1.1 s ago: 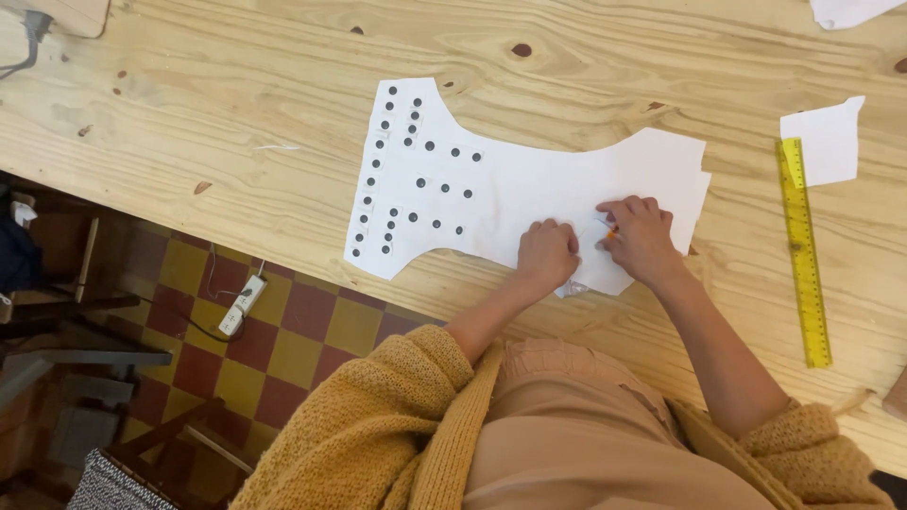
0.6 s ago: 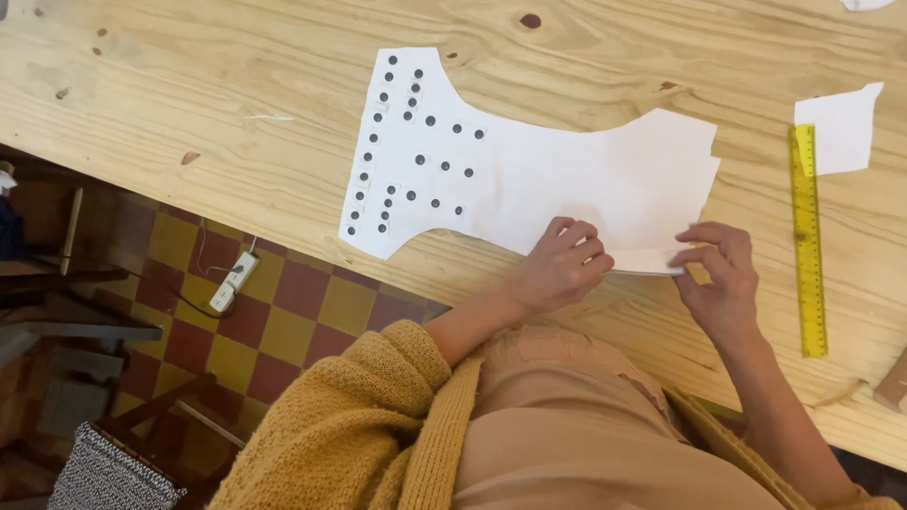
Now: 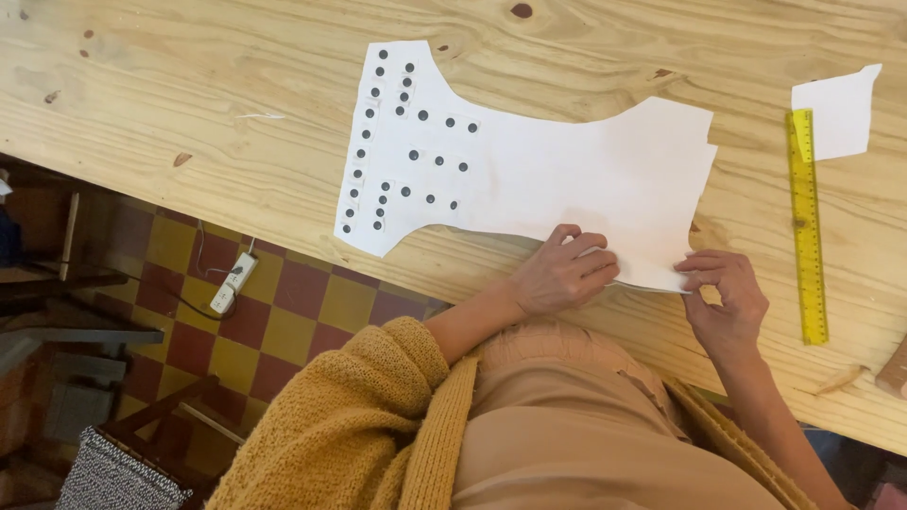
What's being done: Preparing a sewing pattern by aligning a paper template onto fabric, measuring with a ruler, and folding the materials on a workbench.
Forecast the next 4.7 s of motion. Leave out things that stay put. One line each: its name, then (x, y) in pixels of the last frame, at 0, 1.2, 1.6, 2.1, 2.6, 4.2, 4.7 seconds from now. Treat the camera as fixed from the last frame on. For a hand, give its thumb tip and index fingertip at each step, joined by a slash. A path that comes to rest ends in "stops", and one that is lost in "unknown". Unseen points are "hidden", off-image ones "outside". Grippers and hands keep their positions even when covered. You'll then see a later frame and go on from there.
white fabric pattern piece with black snaps: (526, 173) (529, 172) (527, 169) (523, 166) (529, 163) outside outside
left hand: (605, 263)/(614, 266) (628, 240)/(621, 241) (626, 215)/(626, 218) (621, 214)/(617, 185) (627, 197)/(625, 194) outside outside
right hand: (693, 272)/(687, 288) (673, 249)/(683, 246) (680, 223)/(686, 222) (674, 200)/(676, 207) (680, 201)/(681, 207) unknown

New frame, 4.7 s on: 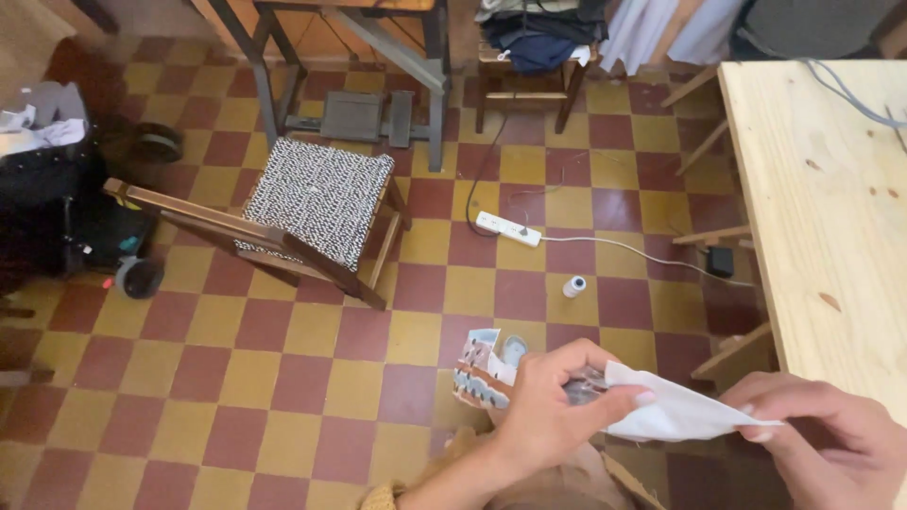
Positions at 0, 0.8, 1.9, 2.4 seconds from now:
white fabric pattern piece with black snaps: (616, 399) (589, 31) outside outside
left hand: (645, 397)/(628, 387) outside outside outside
right hand: (749, 425)/(743, 415) (658, 29)/(665, 25) outside outside

